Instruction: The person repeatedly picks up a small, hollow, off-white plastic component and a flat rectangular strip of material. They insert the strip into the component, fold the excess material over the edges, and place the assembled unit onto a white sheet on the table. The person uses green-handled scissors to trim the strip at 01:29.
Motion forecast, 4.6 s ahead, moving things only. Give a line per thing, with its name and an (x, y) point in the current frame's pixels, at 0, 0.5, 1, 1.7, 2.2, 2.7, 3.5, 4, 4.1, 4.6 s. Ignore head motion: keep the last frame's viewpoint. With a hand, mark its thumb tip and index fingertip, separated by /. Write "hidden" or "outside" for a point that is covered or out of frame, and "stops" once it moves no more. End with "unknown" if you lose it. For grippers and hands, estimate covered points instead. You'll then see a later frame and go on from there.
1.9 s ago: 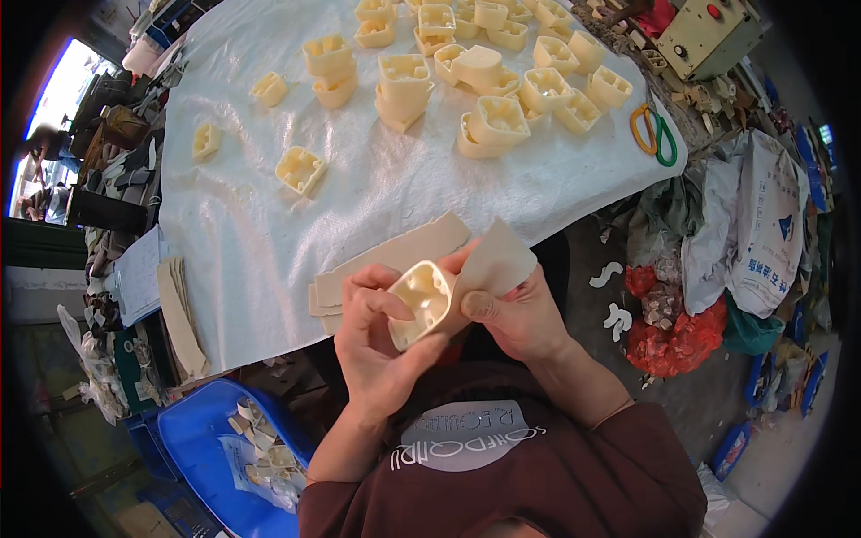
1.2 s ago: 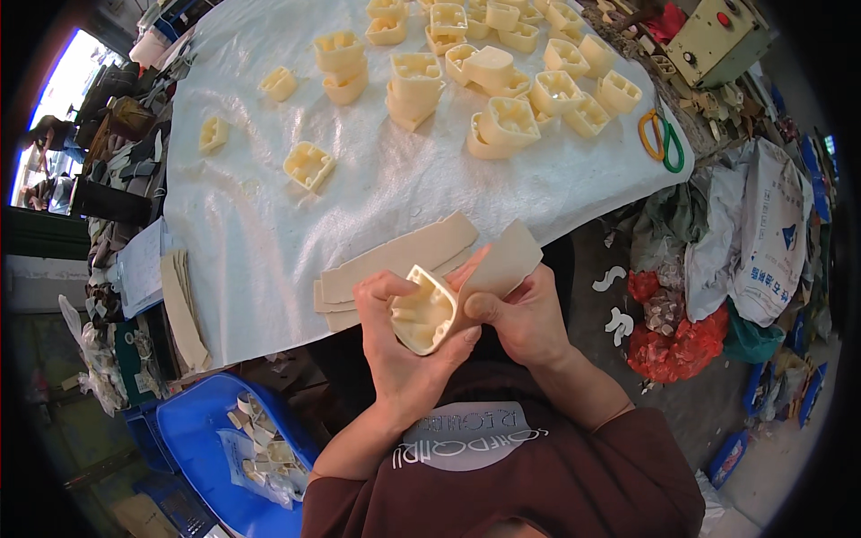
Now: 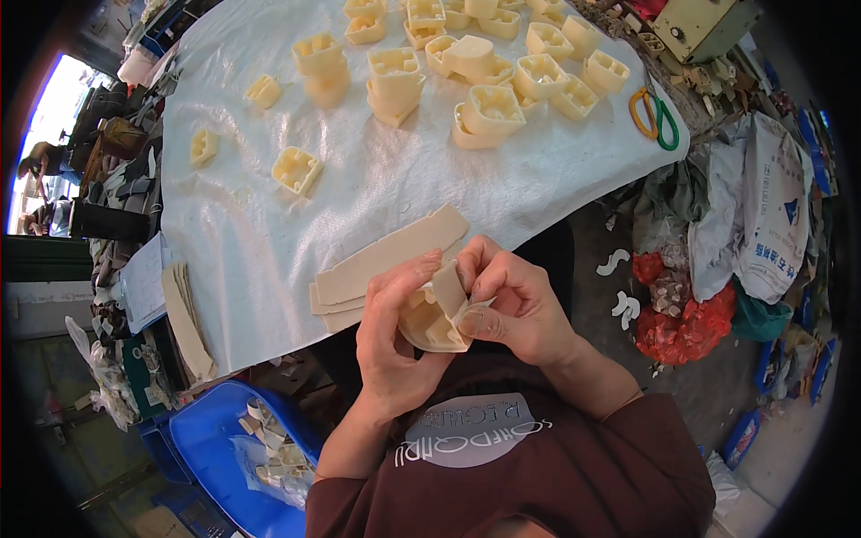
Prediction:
hollow off-white plastic component: (430, 320) (458, 335) (455, 301) (419, 293) (419, 296) (415, 313) (433, 315) (425, 300) (428, 297) (447, 246)
beige flat strip: (449, 289) (471, 329) (456, 344) hidden hidden hidden hidden hidden hidden (466, 271)
left hand: (468, 326)/(424, 265) (491, 362)/(463, 309) (450, 357)/(413, 234) (429, 323)/(385, 234) (378, 293)/(410, 229) (374, 275)/(414, 239) (398, 262)/(404, 216) (409, 284)/(397, 224) (387, 281)/(394, 225) (405, 302)/(382, 230)
right hand: (466, 331)/(480, 311) (487, 359)/(421, 266) (470, 335)/(417, 255) (436, 311)/(413, 247) (422, 351)/(415, 247) (433, 371)/(407, 274) (432, 287)/(407, 264) (458, 289)/(426, 245) (452, 287)/(425, 242) (441, 298)/(445, 210)

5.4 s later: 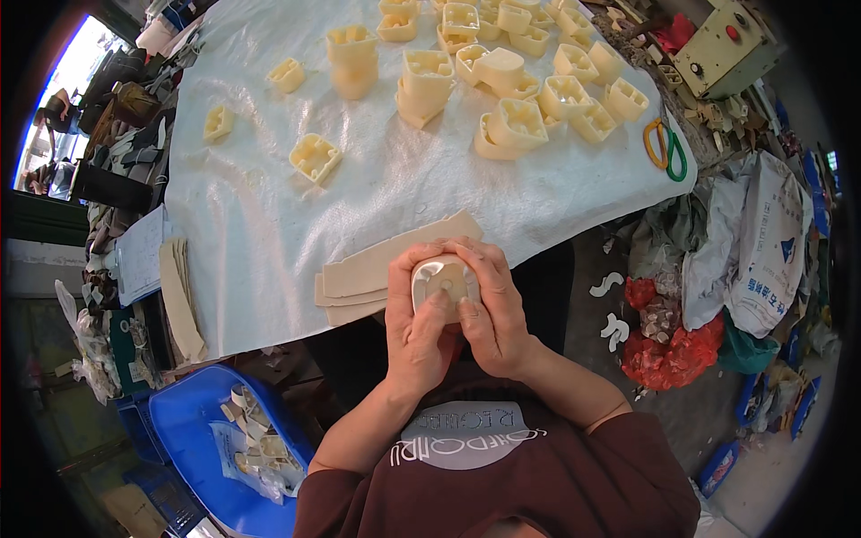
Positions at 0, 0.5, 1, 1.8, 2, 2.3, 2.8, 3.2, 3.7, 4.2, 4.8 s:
hollow off-white plastic component: (444, 285) (471, 320) (449, 297) (234, 414) (227, 411) hidden hidden hidden hidden hidden hidden
beige flat strip: (444, 261) (468, 316) (441, 281) (231, 411) (225, 410) hidden hidden hidden hidden hidden hidden
hollow off-white plastic component: (313, 157) (313, 157) (313, 157) (313, 157) (313, 157) (313, 157) (313, 157) (318, 154) (348, 236) (419, 302) (428, 299)
beige flat strip: (370, 264) (370, 264) (370, 264) (370, 264) (355, 265) (358, 258) (608, 179) (606, 214) (507, 272) (456, 313) (481, 294)
left hand: (439, 288)/(422, 241) (471, 331)/(477, 275) (440, 280)/(440, 255) (245, 423)/(230, 423) (230, 407)/(209, 403) (324, 329)/(324, 316) (377, 289)/(381, 257) (321, 172)/(318, 143) (357, 253)/(349, 201) (423, 330)/(429, 288) (446, 330)/(439, 287)
right hand: (462, 308)/(454, 244) (468, 287)/(454, 285) (471, 296)/(439, 259) (391, 293)/(389, 280) (391, 277)/(388, 271) (389, 266)/(389, 260) (641, 155)/(645, 153) (655, 197)/(638, 181) (514, 284)/(521, 265) (453, 326)/(468, 312) (456, 310)/(475, 285)

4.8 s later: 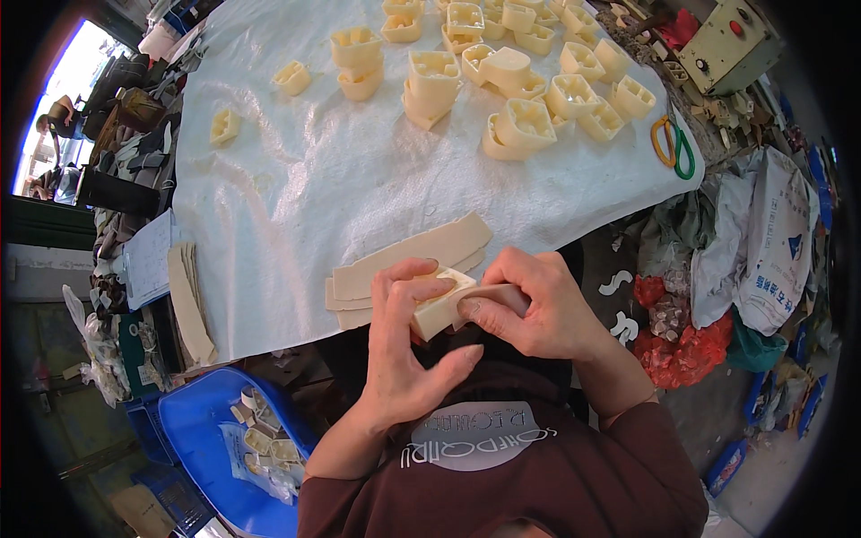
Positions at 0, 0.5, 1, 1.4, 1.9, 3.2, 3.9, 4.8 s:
hollow off-white plastic component: (439, 303) (440, 302) (441, 330) (451, 324) (451, 328) (454, 311) (471, 328) (480, 291)
beige flat strip: (491, 300) (486, 300) (503, 280) (501, 272) (513, 265) (500, 291) (480, 321) hidden
left hand: (457, 333)/(449, 291) (460, 347)/(446, 313) (447, 389)/(438, 358) (465, 388)/(445, 353) (469, 371)/(440, 340) (486, 344)/(433, 283) (498, 362)/(480, 299) (488, 334)/(444, 245)
right hand: (466, 314)/(485, 288) (441, 388)/(436, 310) (509, 288)/(487, 273) (495, 293)/(467, 267) (504, 297)/(479, 277) (501, 303)/(511, 290) (499, 351)/(451, 265) (484, 305)/(454, 238)

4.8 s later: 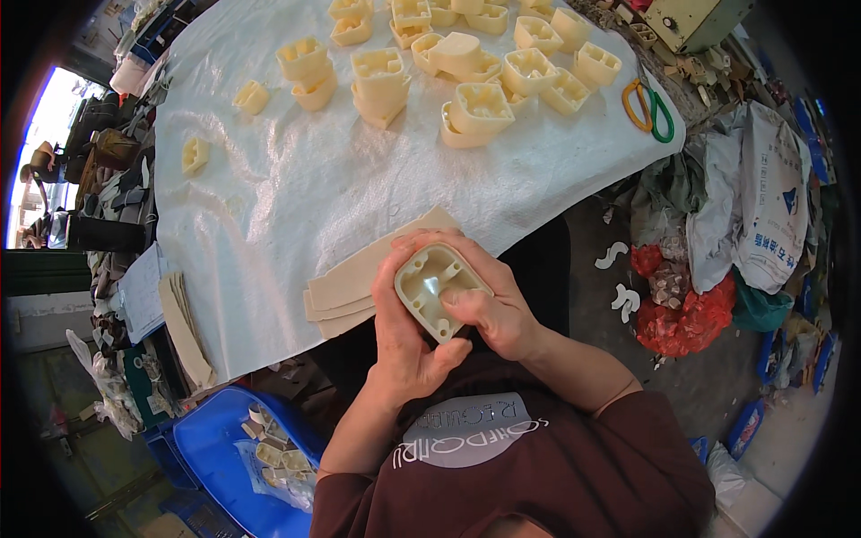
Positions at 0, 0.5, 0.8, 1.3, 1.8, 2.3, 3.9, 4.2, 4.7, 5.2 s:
hollow off-white plastic component: (441, 291) (418, 296) (413, 300) (420, 321) (426, 322) (418, 307) (414, 311) (444, 333) (430, 302) (323, 325)
beige flat strip: hidden hidden hidden hidden hidden hidden (407, 304) (450, 342) (421, 284) (328, 326)
left hand: (461, 331)/(401, 247) (414, 328)/(403, 245) (391, 302)/(401, 238) (399, 290)/(418, 249) (384, 277)/(399, 230) (407, 302)/(386, 231) (435, 322)/(411, 246) (453, 334)/(446, 269) (432, 297)/(412, 261) (351, 326)/(312, 306)
right hand: (449, 303)/(413, 238) (423, 352)/(412, 247) (415, 353)/(411, 256) (430, 355)/(406, 282) (424, 293)/(402, 277) (448, 292)/(419, 257) (455, 289)/(413, 260) (435, 308)/(421, 307) (447, 304)/(431, 253) (426, 277)/(414, 246)

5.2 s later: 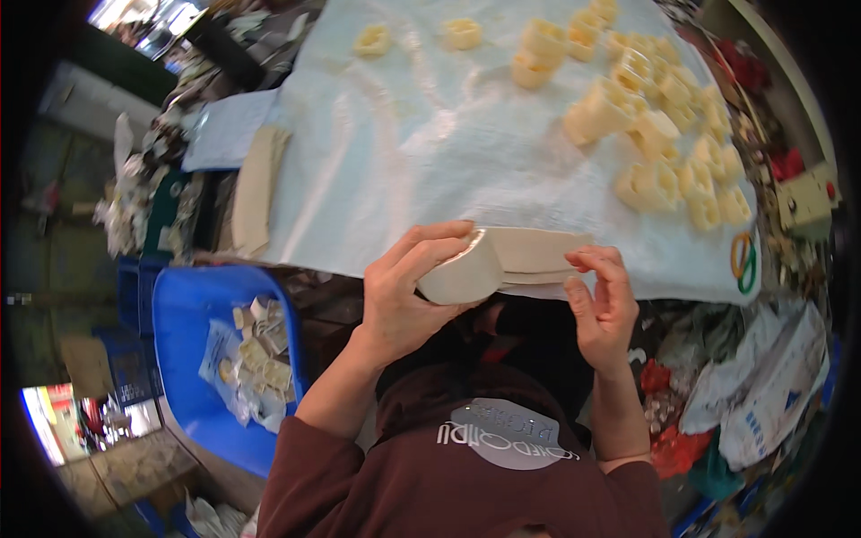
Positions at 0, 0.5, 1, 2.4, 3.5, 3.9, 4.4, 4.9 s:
hollow off-white plastic component: (459, 270) (466, 297) (550, 299) (636, 276) (639, 274) (640, 275) (533, 266) (235, 310)
beige flat strip: (463, 274) (468, 302) (551, 304) (636, 276) (639, 275) (641, 275) (533, 266) (233, 309)
green and orange handled scissors: (744, 260) (744, 260) (744, 260) (754, 334) (734, 293) (751, 295) (739, 242) (743, 257)
left hand: (478, 287)/(466, 248) (482, 307)/(470, 273) (553, 317)/(563, 282) (631, 289)/(639, 263) (633, 284)/(641, 259) (640, 292)/(647, 262) (513, 255)/(566, 229) (250, 305)/(222, 294)
right hand: (566, 285)/(579, 256) (486, 314)/(492, 259) (657, 260)/(649, 251) (726, 321)/(745, 269) (718, 300)/(723, 247) (741, 290)/(751, 253) (734, 247)/(746, 237) (609, 261)/(621, 251)

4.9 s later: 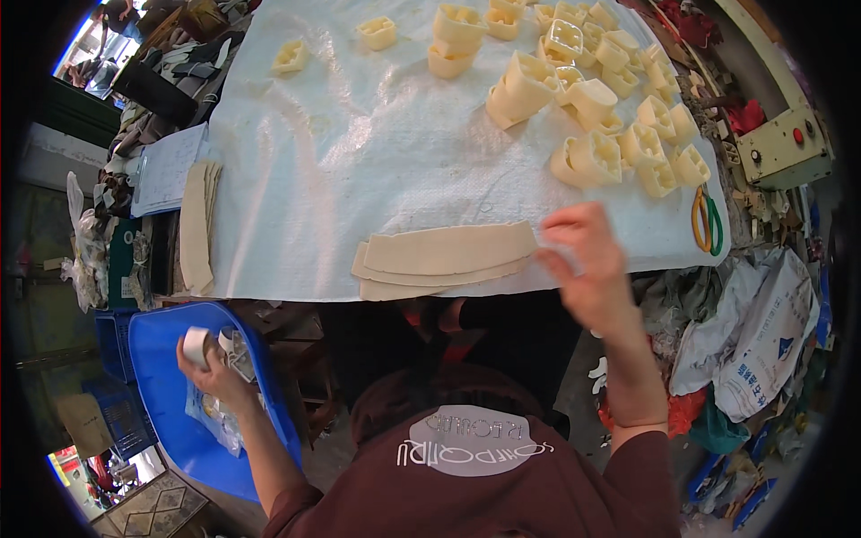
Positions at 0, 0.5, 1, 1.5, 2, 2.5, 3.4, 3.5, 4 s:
hollow off-white plastic component: (198, 348) (211, 373) hidden hidden hidden hidden hidden hidden hidden
beige flat strip: (195, 347) (211, 373) hidden hidden hidden hidden hidden hidden hidden
beige flat strip: (448, 249) (448, 249) (416, 245) (552, 198) (684, 231) (684, 265) (540, 318) (527, 323) (512, 325)
hollow off-white plastic component: (457, 26) (457, 26) (457, 26) (457, 26) (457, 26) (454, 26) (470, 277) (473, 289) (463, 303)
left hand: (210, 341)/(184, 335) (206, 367)/(181, 361) (360, 302)/(367, 282) (427, 271)/(440, 248) (430, 223)/(447, 174) (458, 46)/(460, 12) (482, 307)/(487, 243) (477, 312)/(488, 267) (461, 326)/(474, 291)
right hand: (549, 248)/(560, 237) (447, 269)/(445, 261) (443, 261)/(441, 253) (555, 206)/(567, 185) (684, 255)/(699, 235) (675, 295)/(698, 281) (531, 323)/(544, 302) (514, 332)/(531, 312) (498, 329)/(514, 320)

